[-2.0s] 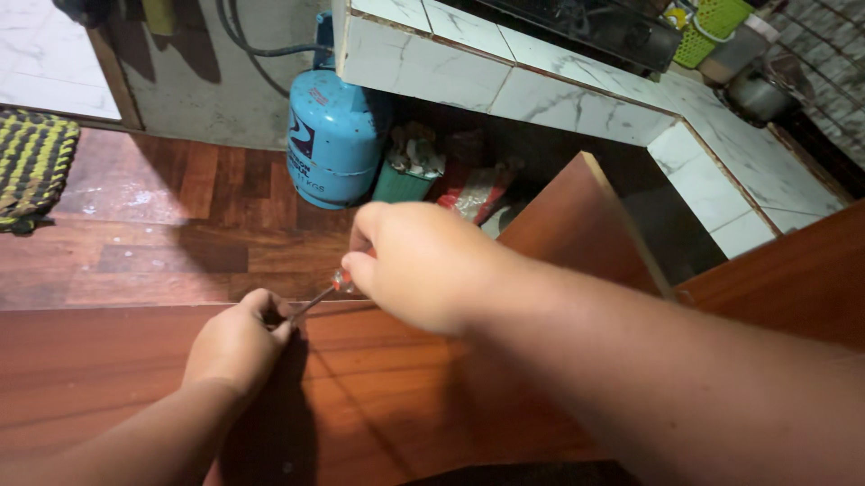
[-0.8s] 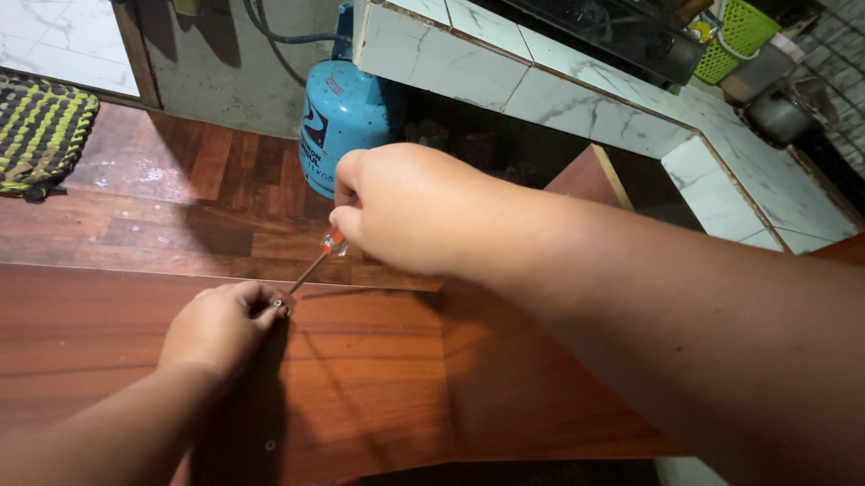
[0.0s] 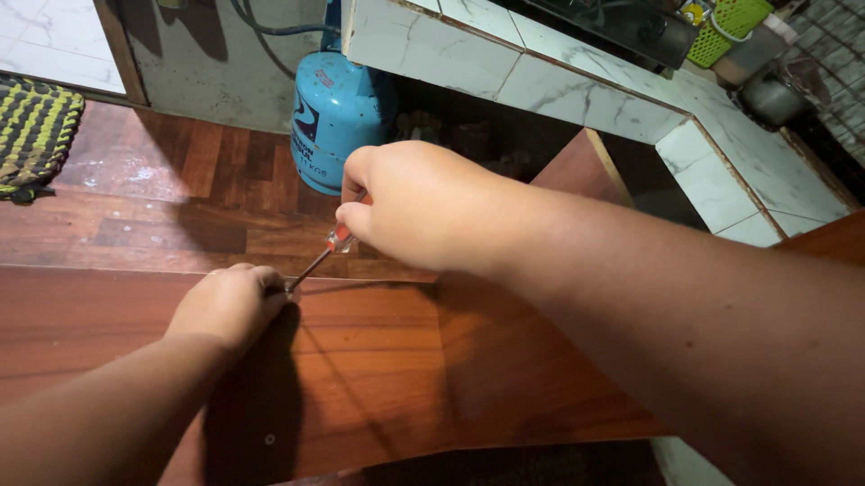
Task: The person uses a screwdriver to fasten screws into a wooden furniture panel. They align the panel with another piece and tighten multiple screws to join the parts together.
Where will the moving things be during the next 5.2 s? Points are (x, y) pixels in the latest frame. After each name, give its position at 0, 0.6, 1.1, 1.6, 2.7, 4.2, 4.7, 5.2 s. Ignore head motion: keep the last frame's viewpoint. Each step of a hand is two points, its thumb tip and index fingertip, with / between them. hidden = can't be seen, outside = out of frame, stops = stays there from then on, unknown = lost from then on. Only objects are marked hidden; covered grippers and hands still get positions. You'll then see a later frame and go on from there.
screwdriver with red and clear handle: (337, 242) (339, 239) (334, 242) (340, 242) (325, 240) (320, 242) (317, 246) (298, 222)
small silver screw: (288, 296) (288, 300) (290, 301) (289, 304) (285, 298) (290, 293) (281, 302) (266, 317)
left hand: (284, 299)/(277, 291) (284, 307)/(273, 300) (288, 311)/(282, 303) (283, 307)/(269, 299) (283, 306)/(272, 299) (289, 299)/(274, 295) (330, 284)/(317, 236) (324, 220)/(337, 199)
right hand: (345, 216)/(360, 217) (344, 217)/(360, 217) (338, 214)/(356, 211) (345, 216)/(362, 215) (331, 218)/(349, 217) (316, 222)/(328, 212) (298, 204)/(356, 215) (309, 215)/(323, 185)

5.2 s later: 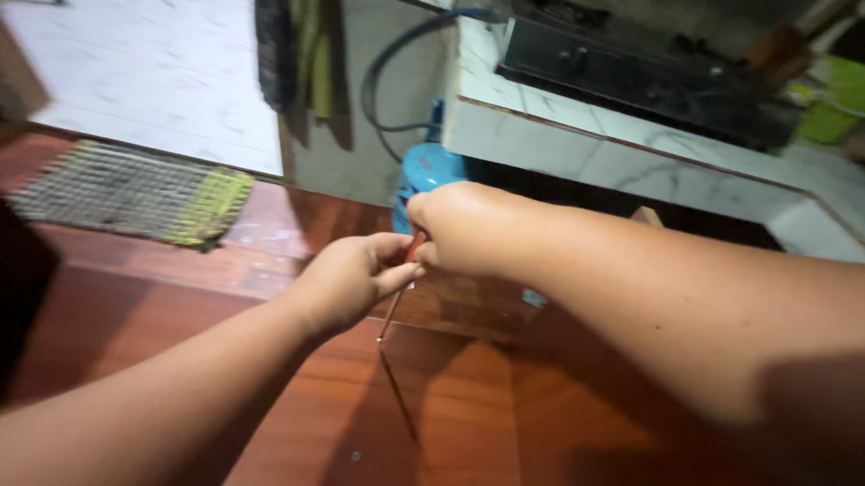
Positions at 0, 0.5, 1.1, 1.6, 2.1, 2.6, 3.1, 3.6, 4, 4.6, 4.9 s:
screwdriver with red and clear handle: (408, 270) (398, 271) (398, 281) (395, 265) (387, 267) (381, 269) (388, 262) (392, 266) (386, 265) (396, 263) (393, 259)
small silver screw: (380, 342) (375, 339) (382, 344) (360, 330) (367, 332) stops
left hand: (427, 269)/(435, 255) (411, 264)/(410, 249) (418, 278)/(428, 274) (408, 272)/(402, 257) (414, 274)/(411, 267) (403, 288)/(387, 294) (399, 268)/(400, 255) (415, 269)/(418, 261) (411, 271)/(403, 259) (425, 272)/(420, 257) (416, 263)/(413, 261)
right hand: (418, 263)/(427, 244) (404, 251)/(410, 229) (386, 244)/(412, 227) (386, 220)/(430, 240) (377, 249)/(417, 246) (376, 280)/(368, 254) (399, 252)/(399, 225) (413, 246)/(423, 231) (384, 250)/(418, 244) (383, 238)/(425, 232) (390, 258)/(401, 231)

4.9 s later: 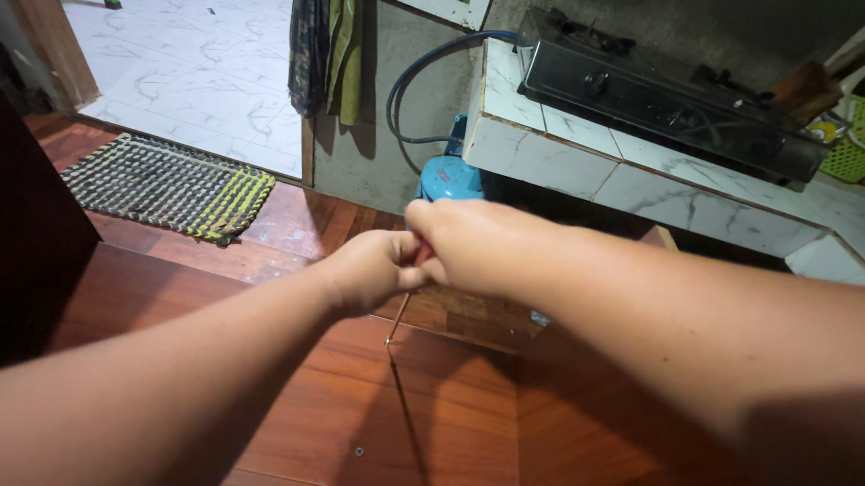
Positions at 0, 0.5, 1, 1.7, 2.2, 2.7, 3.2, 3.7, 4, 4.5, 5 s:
screwdriver with red and clear handle: (416, 270) (415, 260) (414, 250) (409, 272) (416, 266) (422, 260) (401, 306) (417, 270) (413, 269) (407, 266) (397, 290)
left hand: (437, 277)/(434, 275) (440, 257)/(434, 233) (448, 248)/(430, 220) (439, 274)/(443, 271) (413, 239)/(425, 230) (448, 267)/(433, 244) (460, 277)/(459, 284) (447, 278)/(424, 261) (438, 265)/(423, 250) (436, 272)/(401, 250) (446, 266)/(432, 280)
right hand: (415, 269)/(427, 243) (380, 254)/(422, 264) (416, 242)/(429, 229) (419, 253)/(423, 242) (393, 254)/(411, 243) (421, 263)/(435, 252) (421, 263)/(454, 265) (431, 273)/(432, 260) (409, 272)/(421, 253) (420, 256)/(421, 245) (407, 253)/(409, 240)

